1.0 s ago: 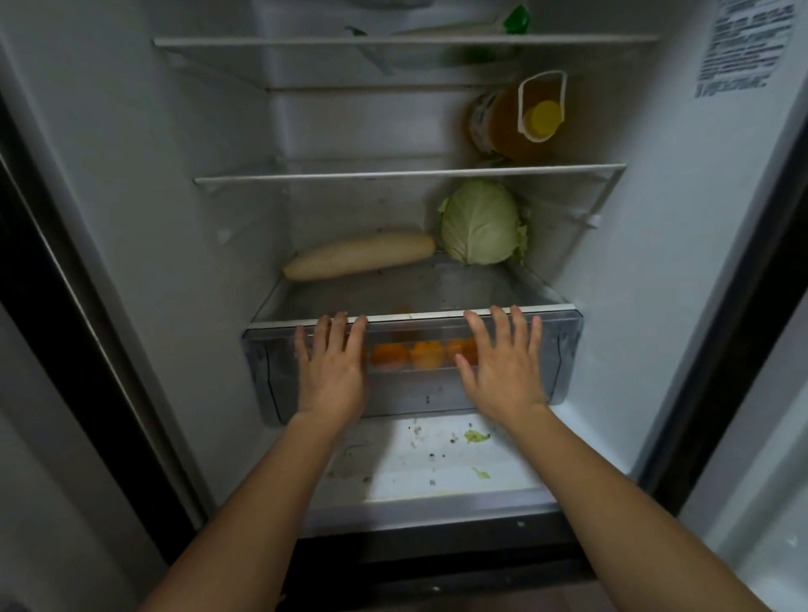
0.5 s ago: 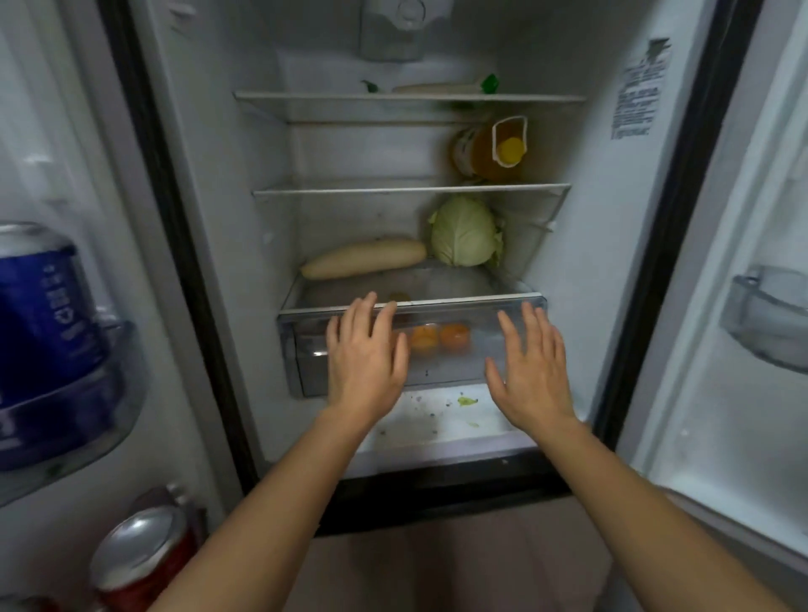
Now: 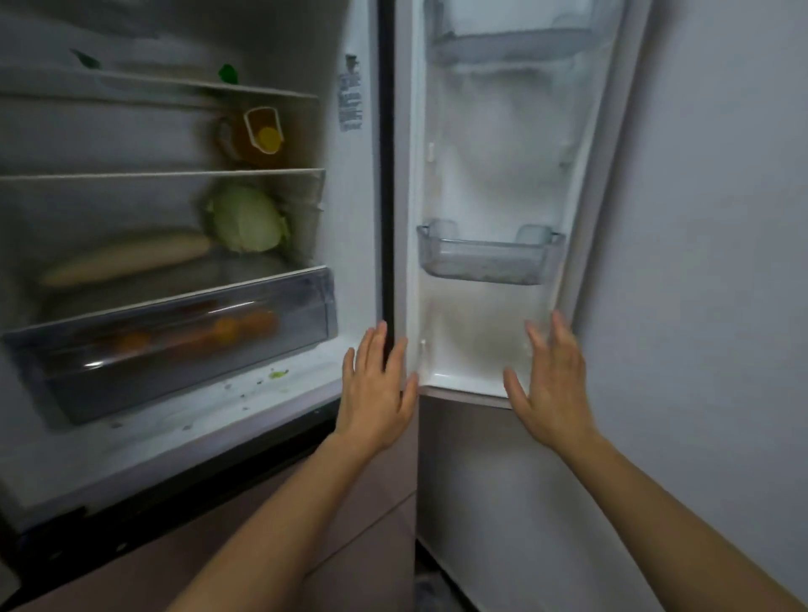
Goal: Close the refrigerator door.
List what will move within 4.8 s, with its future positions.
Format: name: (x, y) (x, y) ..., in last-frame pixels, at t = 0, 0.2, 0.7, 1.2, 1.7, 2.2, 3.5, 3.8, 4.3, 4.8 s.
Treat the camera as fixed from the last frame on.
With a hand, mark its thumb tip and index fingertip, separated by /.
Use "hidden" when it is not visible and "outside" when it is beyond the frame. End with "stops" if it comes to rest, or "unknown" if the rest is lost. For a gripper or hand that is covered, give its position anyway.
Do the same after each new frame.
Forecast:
refrigerator door with empty shelves and one paper sheet: (505, 189) (505, 189) (507, 190) (539, 229) (381, 222) (347, 213) (305, 254) stops
left hand: (412, 377)/(399, 344) (472, 353)/(454, 304) (531, 296)/(511, 246) (416, 293)/(363, 251) (293, 312)/(260, 273) (252, 311)/(212, 261) unknown
right hand: (510, 369)/(533, 322) (576, 320)/(609, 298) (572, 287)/(566, 276) (551, 321)/(536, 344) (350, 407)/(346, 353) (339, 410)/(312, 354) outside outside (247, 463)/(226, 423) (327, 381)/(316, 327)

